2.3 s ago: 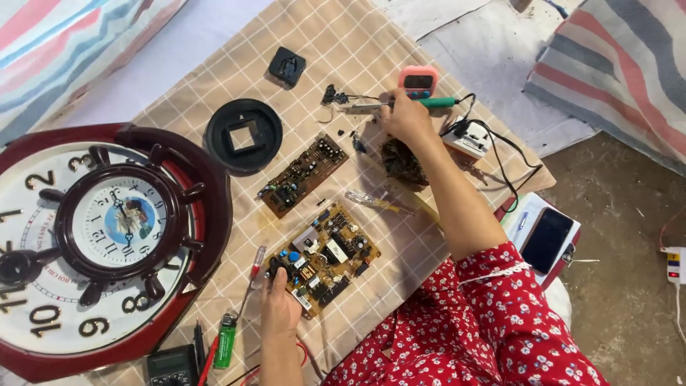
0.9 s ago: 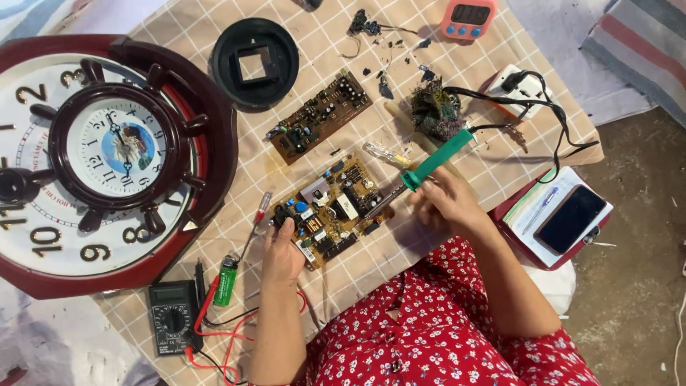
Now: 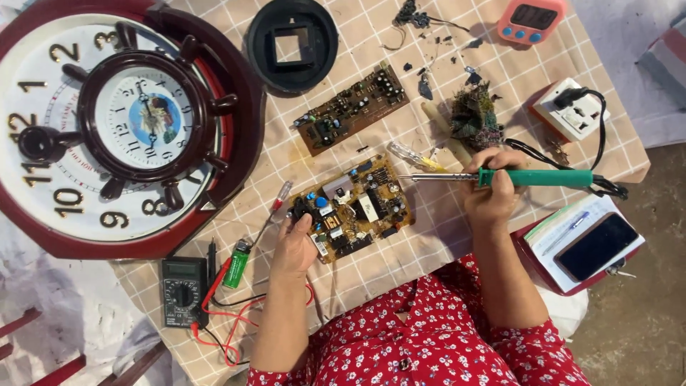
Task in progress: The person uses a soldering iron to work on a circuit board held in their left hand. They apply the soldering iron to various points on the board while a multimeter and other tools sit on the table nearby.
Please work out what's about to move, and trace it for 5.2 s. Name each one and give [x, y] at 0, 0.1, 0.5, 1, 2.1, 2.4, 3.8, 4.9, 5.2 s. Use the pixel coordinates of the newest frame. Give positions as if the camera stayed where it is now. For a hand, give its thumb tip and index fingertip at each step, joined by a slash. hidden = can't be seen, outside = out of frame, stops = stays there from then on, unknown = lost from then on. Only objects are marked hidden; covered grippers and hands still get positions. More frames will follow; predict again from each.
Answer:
green-handled soldering iron: [502, 178] [499, 178] [492, 178] [490, 176] [491, 174] stops
left hand: [305, 228]/[301, 221] [305, 229]/[302, 223] [303, 232]/[299, 225] [305, 227]/[301, 219] [311, 224]/[311, 202] stops
right hand: [507, 170]/[497, 168] [502, 169]/[493, 167] [489, 172]/[484, 173] [488, 169]/[484, 168] [489, 169]/[486, 168] [490, 166]/[485, 166] [497, 164]/[492, 163] stops

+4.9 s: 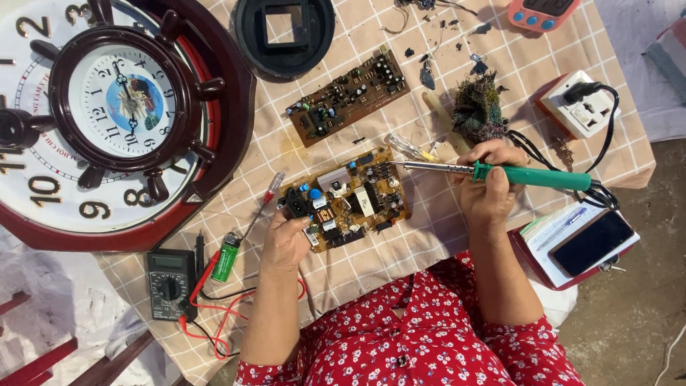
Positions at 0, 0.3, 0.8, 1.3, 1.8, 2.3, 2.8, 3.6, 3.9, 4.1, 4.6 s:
green-handled soldering iron: [494, 173] [496, 173] [499, 174] [486, 174] [487, 177] [477, 185] [493, 185] [494, 175] stops
left hand: [304, 222]/[303, 201] [306, 221]/[306, 203] [300, 214]/[298, 193] [302, 214]/[299, 196] [307, 214]/[302, 195] [303, 221]/[302, 200] [308, 221]/[310, 205] [310, 217]/[304, 208] [307, 218]/[303, 209] [309, 218]/[302, 211] [309, 220]/[302, 215]
right hand: [503, 168]/[497, 163] [504, 168]/[497, 164] [510, 166]/[501, 163] [488, 170]/[483, 165] [493, 170]/[485, 166] [472, 175]/[475, 172] [492, 179]/[491, 174] [501, 167]/[495, 166] [499, 163]/[493, 162] stops

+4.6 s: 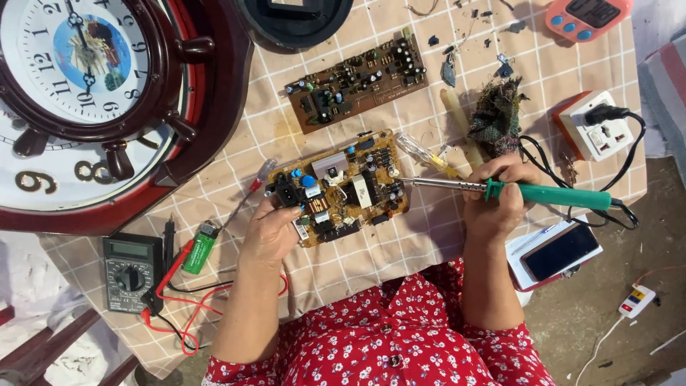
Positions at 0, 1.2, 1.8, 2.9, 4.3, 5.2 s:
green-handled soldering iron: [509, 191] [509, 195] [508, 200] [504, 205] [496, 204] [493, 206]
yellow circuit board: [340, 189] [339, 186] [339, 186] [338, 185] [331, 176] [330, 177]
left hand: [299, 214]/[292, 208] [294, 209]/[293, 191] [296, 210]/[295, 189] [295, 209]/[296, 190] [284, 206]/[278, 186] [289, 206]/[280, 184]
right hand: [514, 186]/[508, 183] [519, 188]/[508, 184] [505, 195]/[491, 188] [504, 197]/[491, 192] [492, 200]/[484, 194] [487, 201]/[478, 196]

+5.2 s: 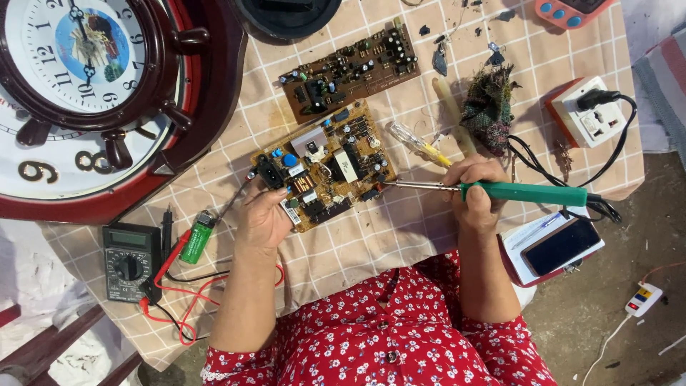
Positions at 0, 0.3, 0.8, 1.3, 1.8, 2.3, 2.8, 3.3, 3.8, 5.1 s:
green-handled soldering iron: [485, 191] [485, 190] [485, 191] [483, 188] [483, 187] [484, 189] [484, 198] [451, 217] [443, 215] [444, 225]
right hand: [479, 186]/[471, 182] [476, 188]/[468, 182] [477, 186]/[470, 181] [477, 184]/[466, 179] [476, 186]/[463, 178] [475, 188]/[465, 180] [470, 198]/[461, 190] [443, 219]/[438, 208] [431, 220]/[428, 209] [430, 224]/[429, 216]

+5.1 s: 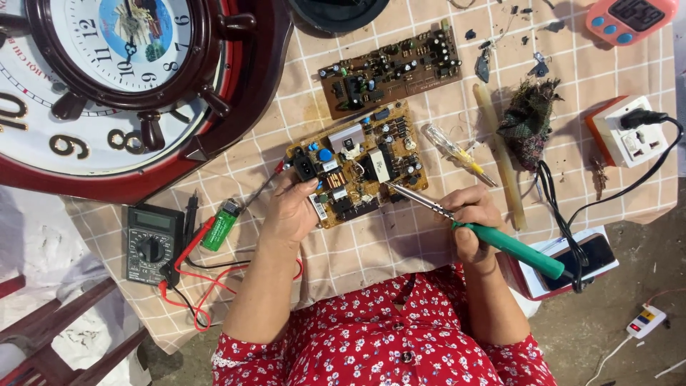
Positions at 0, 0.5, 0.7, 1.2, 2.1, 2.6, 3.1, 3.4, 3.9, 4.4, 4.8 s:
green-handled soldering iron: [476, 231] [476, 233] [472, 238] [455, 246] [460, 237] [462, 235] [461, 233] [443, 233] [439, 233] [439, 231] [461, 231]
right hand: [463, 229]/[460, 221] [461, 231]/[456, 223] [458, 236]/[453, 226] [437, 245]/[434, 235] [447, 235]/[438, 229] [448, 235]/[444, 226] [454, 237]/[446, 227] [434, 241]/[423, 228] [431, 239]/[422, 229] [429, 238]/[419, 227] [458, 240]/[445, 225]

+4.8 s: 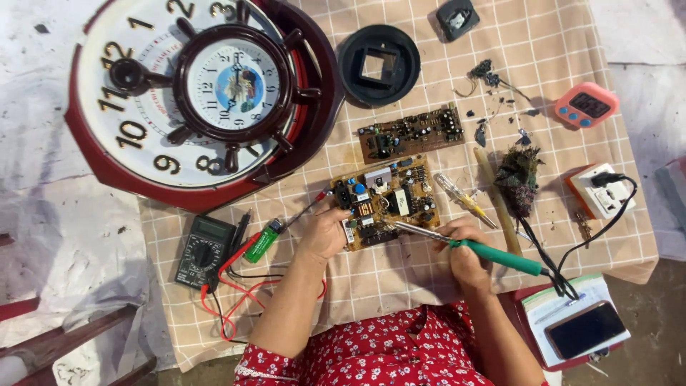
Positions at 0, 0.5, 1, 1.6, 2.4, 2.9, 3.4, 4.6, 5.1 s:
green-handled soldering iron: [467, 246] [459, 236] [454, 228] [451, 225] [460, 230] [453, 225] [449, 228] [430, 242] [448, 237]
right hand: [465, 251]/[454, 242] [462, 238]/[455, 228] [451, 233]/[447, 227] [451, 232]/[446, 225] [463, 230]/[460, 225] [452, 230]/[448, 223] [452, 231]/[449, 226] [419, 247]/[419, 240] [445, 241]/[451, 232]

